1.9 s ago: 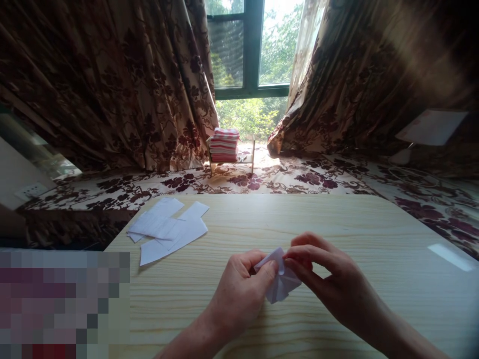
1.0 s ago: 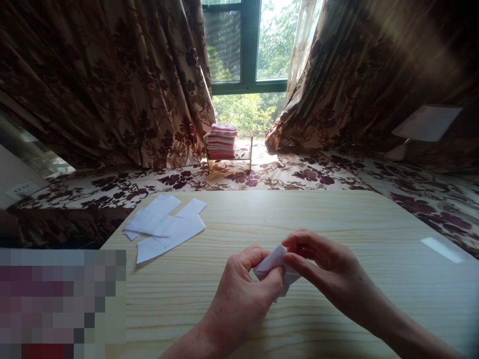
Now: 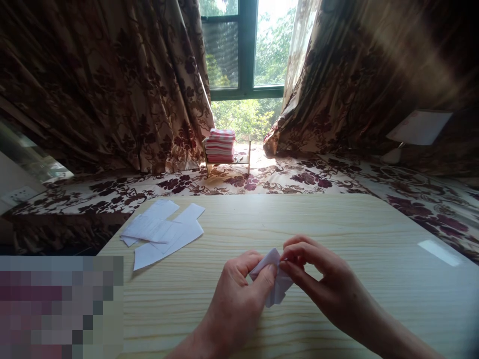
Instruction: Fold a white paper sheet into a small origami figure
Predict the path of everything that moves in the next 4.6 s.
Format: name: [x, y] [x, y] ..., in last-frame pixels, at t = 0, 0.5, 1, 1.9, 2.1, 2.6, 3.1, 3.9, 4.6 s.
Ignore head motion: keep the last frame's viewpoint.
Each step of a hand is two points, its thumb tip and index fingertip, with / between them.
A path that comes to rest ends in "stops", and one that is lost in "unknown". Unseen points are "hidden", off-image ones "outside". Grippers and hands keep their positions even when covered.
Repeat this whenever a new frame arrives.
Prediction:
folded white origami paper: [273, 276] [273, 272] [278, 272] [269, 263] [270, 270] [272, 270] [274, 276] [276, 284] [275, 285]
left hand: [276, 263]/[281, 284] [280, 270]/[286, 286] [285, 270]/[289, 277] [278, 261]/[286, 267] [278, 267]/[288, 278] [282, 271]/[288, 282] [286, 276]/[287, 291] [287, 283]/[282, 299] [288, 283]/[286, 296]
right hand: [283, 261]/[283, 270] [281, 264]/[282, 268] [285, 257]/[288, 275] [285, 259]/[285, 263] [283, 262]/[281, 262] [282, 269]/[278, 259] [284, 269]/[280, 266] [291, 275]/[285, 278] [293, 281]/[287, 283]

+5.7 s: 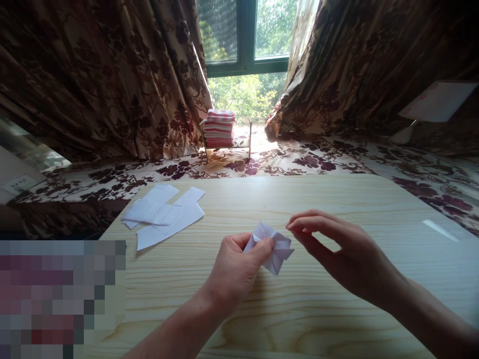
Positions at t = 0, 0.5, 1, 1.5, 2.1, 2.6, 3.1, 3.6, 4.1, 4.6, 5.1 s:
folded white origami paper: [269, 248] [271, 245] [277, 250] [277, 251] [268, 239] [267, 239] [267, 239] [269, 239] [269, 240] [263, 239] [250, 240]
left hand: [278, 239]/[282, 255] [279, 235]/[282, 254] [282, 238]/[288, 255] [285, 239]/[291, 252] [271, 229]/[280, 232] [272, 227]/[284, 231] [267, 224]/[281, 232] [272, 222]/[280, 225] [271, 223]/[278, 226] [264, 228]/[272, 229] [253, 221]/[262, 225]
right hand: [298, 238]/[290, 237] [283, 238]/[290, 254] [285, 236]/[297, 258] [283, 234]/[280, 246] [285, 236]/[285, 240] [283, 240]/[284, 245] [282, 240]/[283, 244] [285, 232]/[282, 228] [282, 228]/[280, 218] [273, 241]/[272, 238] [255, 226]/[254, 229]

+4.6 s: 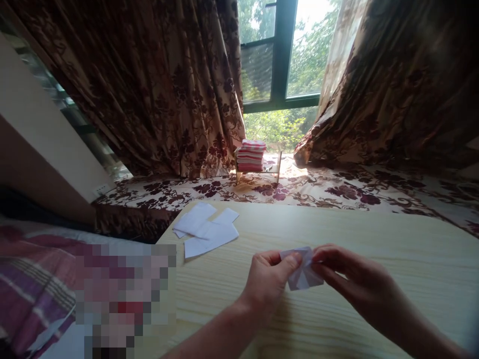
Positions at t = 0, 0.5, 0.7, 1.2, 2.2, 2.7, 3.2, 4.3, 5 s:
folded white origami paper: [302, 268] [291, 267] [292, 264] [295, 266] [296, 270] [294, 265] [296, 267] [299, 262] [288, 267]
left hand: [305, 259]/[310, 261] [296, 251]/[301, 255] [296, 250]/[301, 256] [302, 254]/[306, 265] [306, 268]/[310, 276] [307, 263]/[310, 266] [306, 260]/[310, 268] [304, 258]/[309, 263] [290, 267]/[288, 277]
right hand: [311, 272]/[310, 270] [296, 255]/[293, 258] [297, 254]/[294, 259] [300, 256]/[295, 260] [302, 257]/[300, 249] [303, 259]/[307, 272] [301, 257]/[303, 266] [306, 250]/[306, 262] [294, 267]/[294, 273]

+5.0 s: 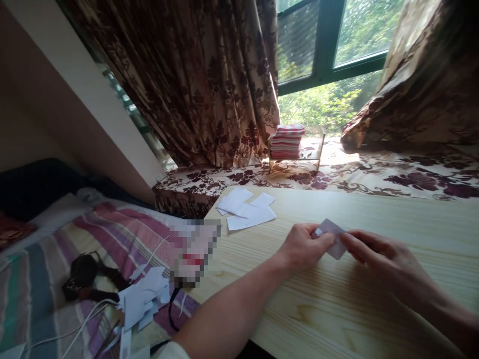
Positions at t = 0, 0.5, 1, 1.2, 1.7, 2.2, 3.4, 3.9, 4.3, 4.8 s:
folded white origami paper: [332, 239] [339, 248] [341, 234] [340, 233] [343, 238] [352, 230] [360, 233] [355, 235] stops
left hand: [335, 238]/[333, 247] [345, 243]/[337, 251] [344, 228]/[346, 243] [347, 228]/[348, 241] [355, 233]/[354, 242] [341, 221]/[348, 231] [349, 233]/[350, 242] [342, 226]/[341, 235] stops
right hand: [340, 239]/[339, 247] [343, 235]/[355, 256] [361, 222]/[366, 247] [357, 229]/[364, 249] [357, 226]/[370, 248] [363, 221]/[364, 238] [351, 227]/[352, 242] [349, 229]/[351, 243] [349, 231]/[347, 243] [349, 230]/[354, 244]

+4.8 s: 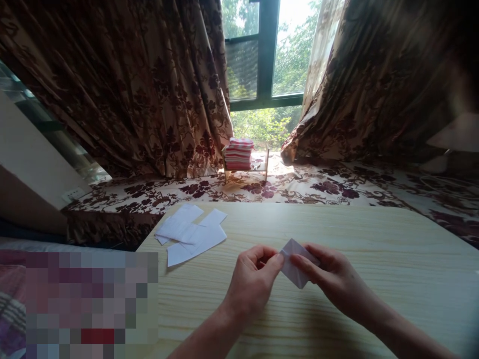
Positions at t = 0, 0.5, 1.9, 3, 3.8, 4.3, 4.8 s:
folded white origami paper: [297, 263] [302, 275] [293, 276] [296, 279] [292, 266] [294, 258] [294, 253]
left hand: [286, 257]/[287, 265] [292, 268]/[297, 280] [299, 272]/[297, 286] [300, 273]/[302, 291] [295, 262]/[299, 274] [286, 252]/[289, 279] [298, 266]/[296, 282]
right hand: [290, 258]/[296, 271] [296, 256]/[296, 267] [294, 258]/[299, 273] [295, 262]/[299, 278] [301, 256]/[311, 278] [304, 251]/[317, 272] [303, 254]/[307, 270]

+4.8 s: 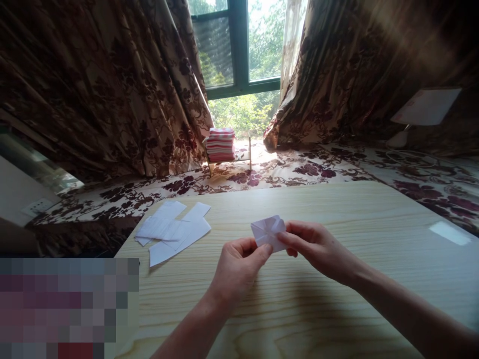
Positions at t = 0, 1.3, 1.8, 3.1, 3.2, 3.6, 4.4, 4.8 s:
folded white origami paper: [269, 234] [267, 240] [274, 239] [261, 248] [262, 248] [263, 245] [262, 250] [261, 250]
left hand: [273, 245]/[272, 261] [267, 243]/[268, 256] [258, 231]/[261, 256] [269, 244]/[271, 255] [269, 244]/[272, 255] [269, 242]/[276, 257] [267, 247]/[270, 268] [266, 248]/[266, 269]
right hand: [277, 233]/[283, 248] [277, 228]/[275, 236] [278, 229]/[279, 240] [271, 240]/[274, 254] [271, 240]/[276, 254] [270, 241]/[273, 253] [266, 245]/[263, 255] [267, 249]/[264, 254]

